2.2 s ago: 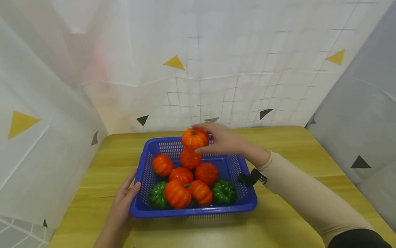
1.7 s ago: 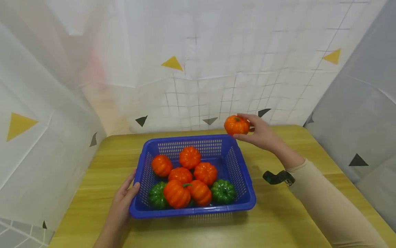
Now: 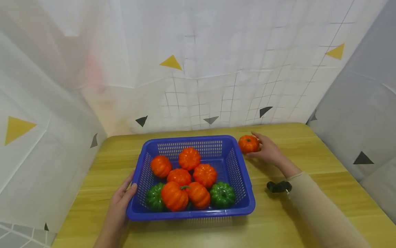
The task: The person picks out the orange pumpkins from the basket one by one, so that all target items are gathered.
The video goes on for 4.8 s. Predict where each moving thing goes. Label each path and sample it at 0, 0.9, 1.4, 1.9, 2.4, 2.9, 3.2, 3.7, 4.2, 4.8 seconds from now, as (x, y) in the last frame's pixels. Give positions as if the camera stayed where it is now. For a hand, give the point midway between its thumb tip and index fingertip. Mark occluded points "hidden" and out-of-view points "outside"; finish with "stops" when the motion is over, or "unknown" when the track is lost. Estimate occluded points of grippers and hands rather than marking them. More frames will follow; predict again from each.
small orange pumpkin: (174, 196) (174, 196) (174, 196) (174, 196) (176, 195) (176, 193) (179, 184) (197, 165) (225, 150) (261, 135)
right hand: (253, 143) (244, 136) (214, 151) (191, 174) (182, 191) (181, 190) (182, 182) (200, 162) (229, 149) (264, 132)

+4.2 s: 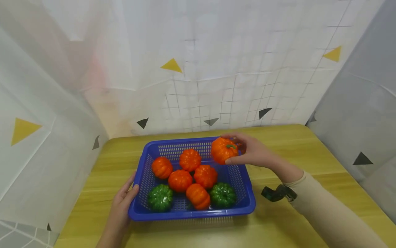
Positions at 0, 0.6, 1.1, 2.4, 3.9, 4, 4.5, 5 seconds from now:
small orange pumpkin: (225, 151) (260, 135) (273, 135) (270, 144) stops
right hand: (228, 150) (263, 133) (277, 131) (273, 140) (266, 128) (263, 128) (243, 129) (214, 135)

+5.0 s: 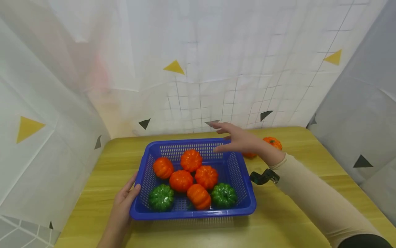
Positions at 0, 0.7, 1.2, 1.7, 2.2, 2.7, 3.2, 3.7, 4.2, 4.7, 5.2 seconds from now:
small orange pumpkin: (191, 161) (191, 161) (191, 162) (190, 162) (194, 157) (197, 155) (203, 150) (227, 141) (263, 132) (286, 133) (295, 136)
right hand: (216, 136) (191, 155) (191, 163) (190, 164) (194, 156) (199, 155) (208, 150) (233, 141) (268, 133) (291, 133) (301, 136)

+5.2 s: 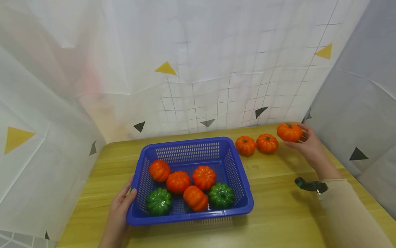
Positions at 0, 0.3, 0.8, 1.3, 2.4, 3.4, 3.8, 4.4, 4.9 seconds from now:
small orange pumpkin: (290, 132) (293, 135) (292, 141) stops
right hand: (296, 132) (299, 136) (299, 142) (298, 141) (298, 130) (233, 136) (213, 151) (203, 170) (201, 182)

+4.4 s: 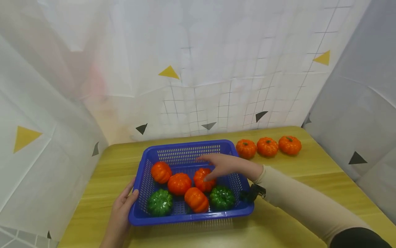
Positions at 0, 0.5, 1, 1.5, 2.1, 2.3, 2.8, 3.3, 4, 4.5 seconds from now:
small orange pumpkin: (204, 180) (202, 180) (201, 180) (200, 176) (208, 160) (212, 158) (232, 152) (255, 153) (263, 167) (258, 171)
right hand: (204, 171) (202, 183) (202, 183) (201, 175) (210, 162) (216, 159) (237, 153) (261, 154) (270, 169) (265, 173)

